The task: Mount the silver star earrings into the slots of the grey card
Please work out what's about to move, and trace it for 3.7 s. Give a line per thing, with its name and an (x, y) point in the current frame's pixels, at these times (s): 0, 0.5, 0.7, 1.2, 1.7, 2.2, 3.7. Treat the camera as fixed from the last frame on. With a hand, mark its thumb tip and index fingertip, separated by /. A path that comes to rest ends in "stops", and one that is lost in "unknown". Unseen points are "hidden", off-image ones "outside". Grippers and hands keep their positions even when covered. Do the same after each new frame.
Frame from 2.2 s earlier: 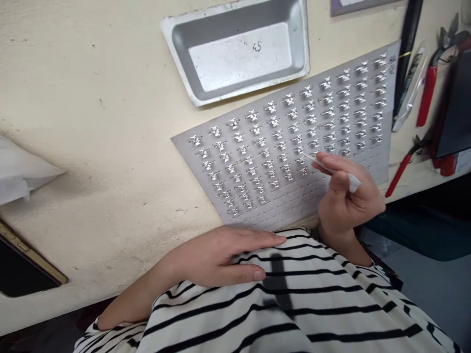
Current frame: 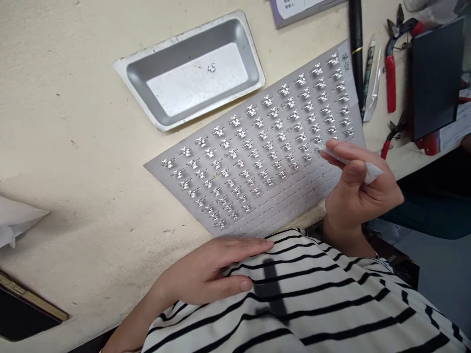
metal tweezers: hidden (333, 150) (334, 152) (351, 141) (352, 142) (374, 130) (378, 123)
left hand: (252, 291)/(280, 248) (252, 289)/(278, 247) (252, 290)/(279, 247) (250, 289)/(277, 246) (251, 287)/(277, 246) (251, 285)/(277, 245) (247, 281)/(275, 241)

